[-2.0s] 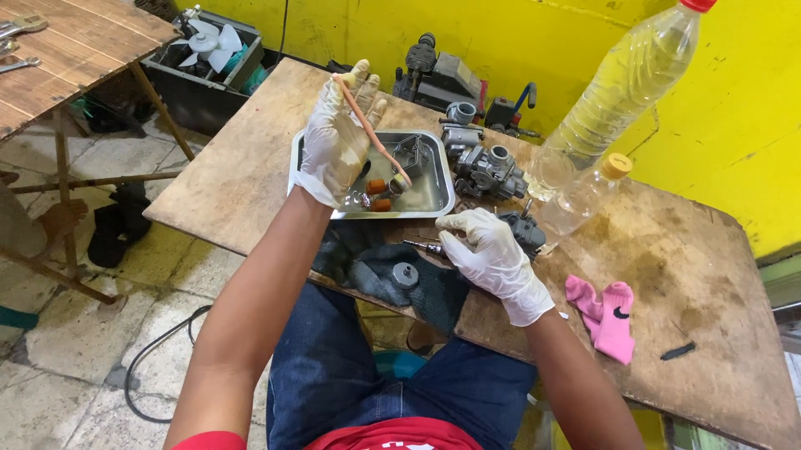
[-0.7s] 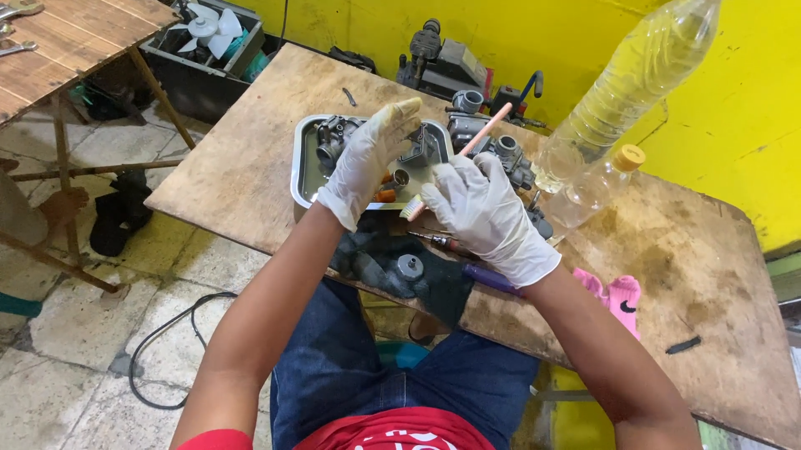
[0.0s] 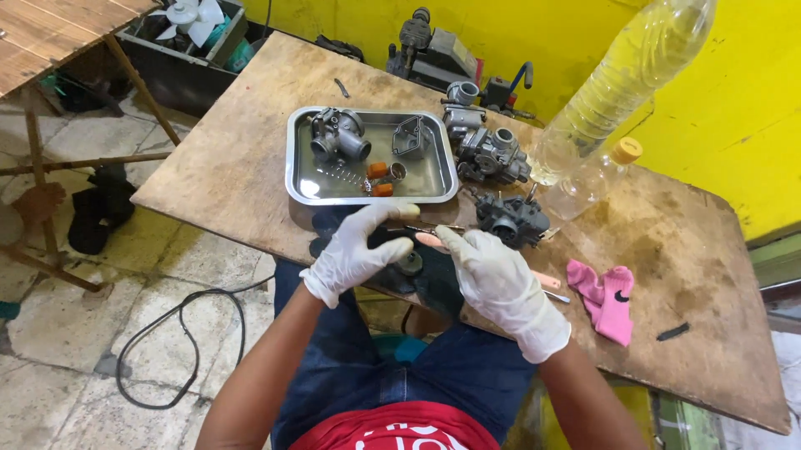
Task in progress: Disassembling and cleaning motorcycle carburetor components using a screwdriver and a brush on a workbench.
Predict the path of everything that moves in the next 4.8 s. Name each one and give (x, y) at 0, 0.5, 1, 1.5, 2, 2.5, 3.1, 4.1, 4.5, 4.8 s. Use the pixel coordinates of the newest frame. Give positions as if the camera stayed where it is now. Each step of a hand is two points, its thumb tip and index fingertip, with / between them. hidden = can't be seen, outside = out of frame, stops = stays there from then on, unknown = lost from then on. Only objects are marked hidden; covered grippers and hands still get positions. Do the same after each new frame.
pink toothbrush: (488, 261) (482, 287) (471, 293) (461, 287) (458, 282) (472, 290) (483, 294) (465, 294) (463, 292) (488, 304)
left hand: (416, 246)/(418, 210) (417, 294)/(424, 242) (412, 282)/(420, 248) (412, 287)/(418, 249) stops
right hand: (458, 253)/(439, 232) (443, 274)/(433, 263) (437, 283)/(433, 275) (426, 280)/(423, 278) (429, 278)/(421, 278) (447, 281)/(443, 282) (461, 278)/(448, 268) (439, 280)/(423, 264) (439, 280)/(425, 260) (461, 286)/(449, 271)

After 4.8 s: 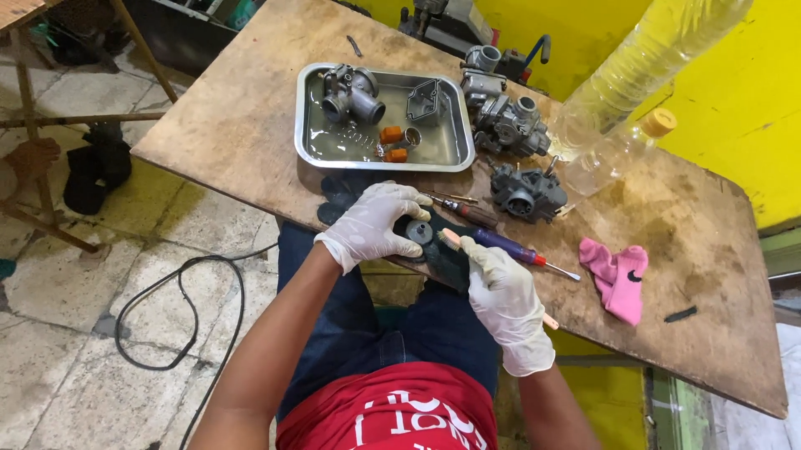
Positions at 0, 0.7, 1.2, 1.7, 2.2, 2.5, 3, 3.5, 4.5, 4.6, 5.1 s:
pink toothbrush: (499, 279) (493, 268) (488, 267) (472, 251) (474, 262) (476, 263) (462, 255) (470, 242) (475, 259) (462, 250) (477, 260)
right hand: (472, 259)/(460, 243) (464, 251)/(456, 238) (457, 251)/(450, 242) (436, 232)/(427, 228) (452, 249)/(424, 240) (449, 252)/(439, 254) (442, 244)/(420, 239) (436, 227)/(421, 220) (445, 246)/(437, 247) (438, 240)/(424, 241) (451, 249)/(442, 251)

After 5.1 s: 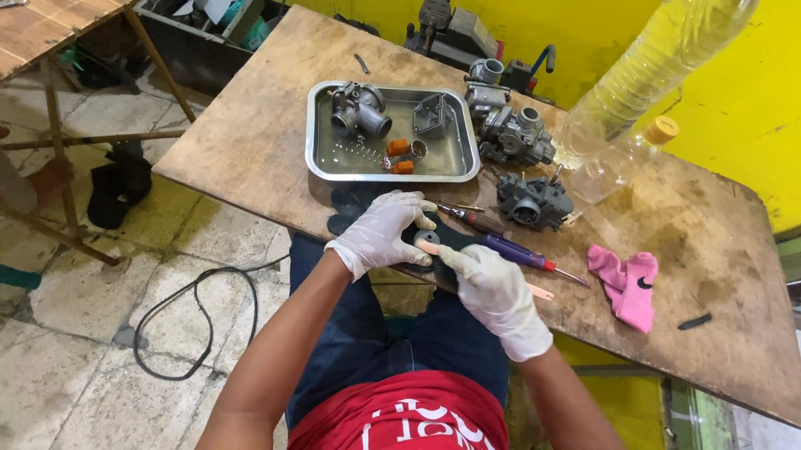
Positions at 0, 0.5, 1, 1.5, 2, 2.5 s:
pink toothbrush: (483, 270) (486, 258) (479, 249) (493, 271) (482, 273) (487, 261)
right hand: (458, 259)/(449, 261) (450, 242)/(437, 234) (447, 241)/(437, 240) (464, 260)/(454, 258) (459, 259)/(444, 262) (454, 249)/(445, 244)

